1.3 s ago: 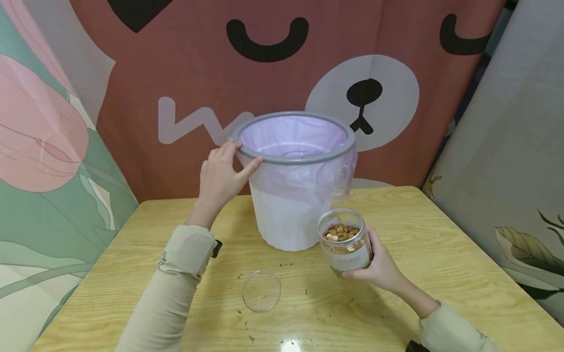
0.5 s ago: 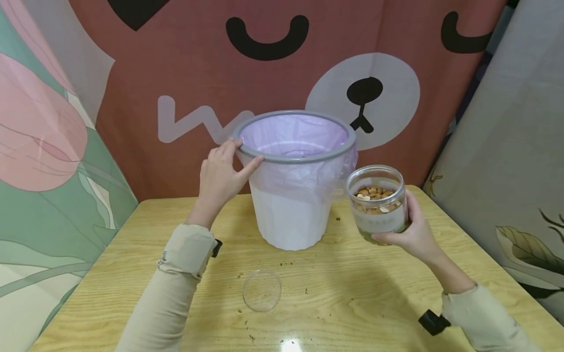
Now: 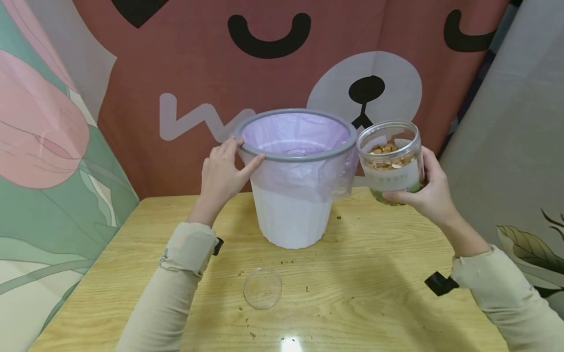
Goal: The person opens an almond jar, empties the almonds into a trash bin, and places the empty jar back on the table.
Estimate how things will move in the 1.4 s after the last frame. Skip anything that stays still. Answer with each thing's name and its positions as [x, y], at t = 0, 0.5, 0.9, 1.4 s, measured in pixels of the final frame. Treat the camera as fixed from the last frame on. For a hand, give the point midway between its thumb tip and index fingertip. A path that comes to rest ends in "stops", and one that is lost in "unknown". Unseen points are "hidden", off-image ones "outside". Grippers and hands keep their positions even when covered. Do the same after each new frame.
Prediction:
clear plastic almond jar: [391, 163] [392, 140] [389, 127] [371, 122]
right hand: [399, 171] [401, 148] [398, 135] [385, 130]

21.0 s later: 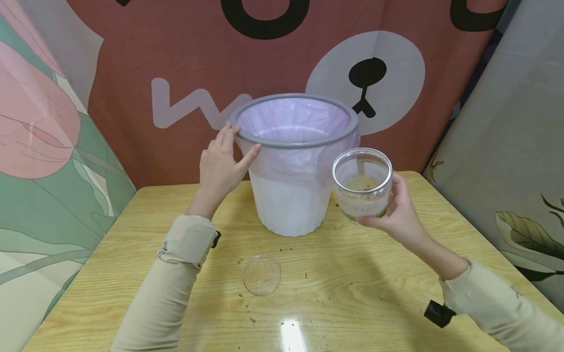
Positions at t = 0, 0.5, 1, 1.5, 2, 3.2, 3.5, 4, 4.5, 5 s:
clear plastic almond jar: [363, 186] [362, 197] [356, 209] [351, 216] [344, 224] [337, 236] [334, 239] [333, 244] [331, 246] [331, 248]
right hand: [371, 196] [363, 207] [357, 219] [353, 224] [347, 232] [340, 241] [338, 244] [336, 249] [334, 252] [334, 254]

